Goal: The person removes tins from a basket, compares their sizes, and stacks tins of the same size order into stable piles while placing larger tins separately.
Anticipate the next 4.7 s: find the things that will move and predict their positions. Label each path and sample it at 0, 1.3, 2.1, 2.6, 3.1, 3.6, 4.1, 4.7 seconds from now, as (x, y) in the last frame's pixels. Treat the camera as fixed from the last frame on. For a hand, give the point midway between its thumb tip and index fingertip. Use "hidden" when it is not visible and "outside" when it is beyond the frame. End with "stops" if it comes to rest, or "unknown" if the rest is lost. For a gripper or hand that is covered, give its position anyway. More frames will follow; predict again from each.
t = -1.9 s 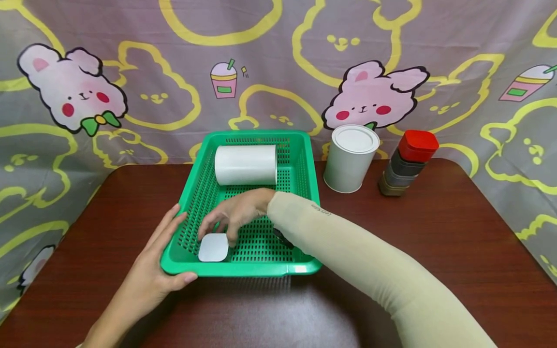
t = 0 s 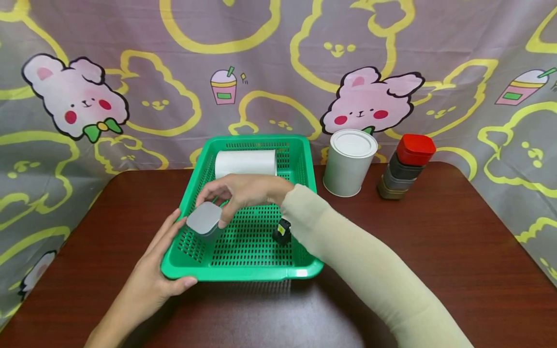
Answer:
small gray square tin: (205, 221) (295, 141) (391, 123) (417, 125) (426, 129) stops
right hand: (207, 219) (296, 136) (393, 118) (420, 122) (430, 123) (431, 124) (434, 125) (446, 119)

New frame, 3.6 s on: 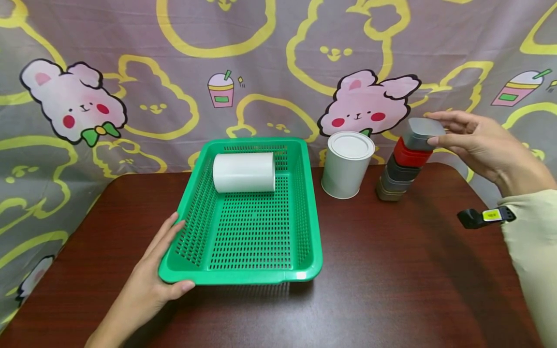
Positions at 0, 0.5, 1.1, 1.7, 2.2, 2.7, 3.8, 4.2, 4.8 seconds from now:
right hand: (428, 126) (431, 127) (443, 121) (423, 115) (354, 129) (307, 139) (232, 170) (227, 175) (228, 182)

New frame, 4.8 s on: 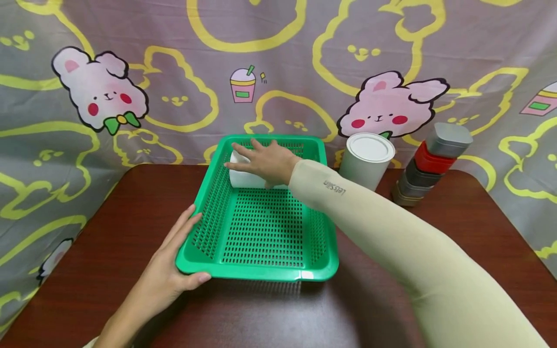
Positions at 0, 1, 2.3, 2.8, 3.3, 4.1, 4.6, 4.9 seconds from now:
large white cylindrical tin: (256, 174) (253, 172) (271, 142) (302, 126) (342, 136) (372, 175) (367, 196) (366, 201)
right hand: (245, 178) (243, 178) (256, 147) (291, 128) (334, 135) (371, 176) (366, 195) (364, 200)

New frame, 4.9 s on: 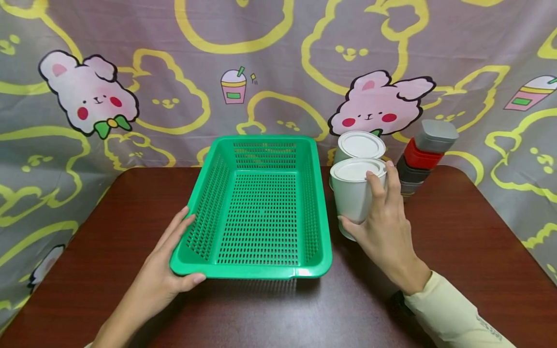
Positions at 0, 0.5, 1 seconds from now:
right hand: (355, 197) (357, 203) (361, 208)

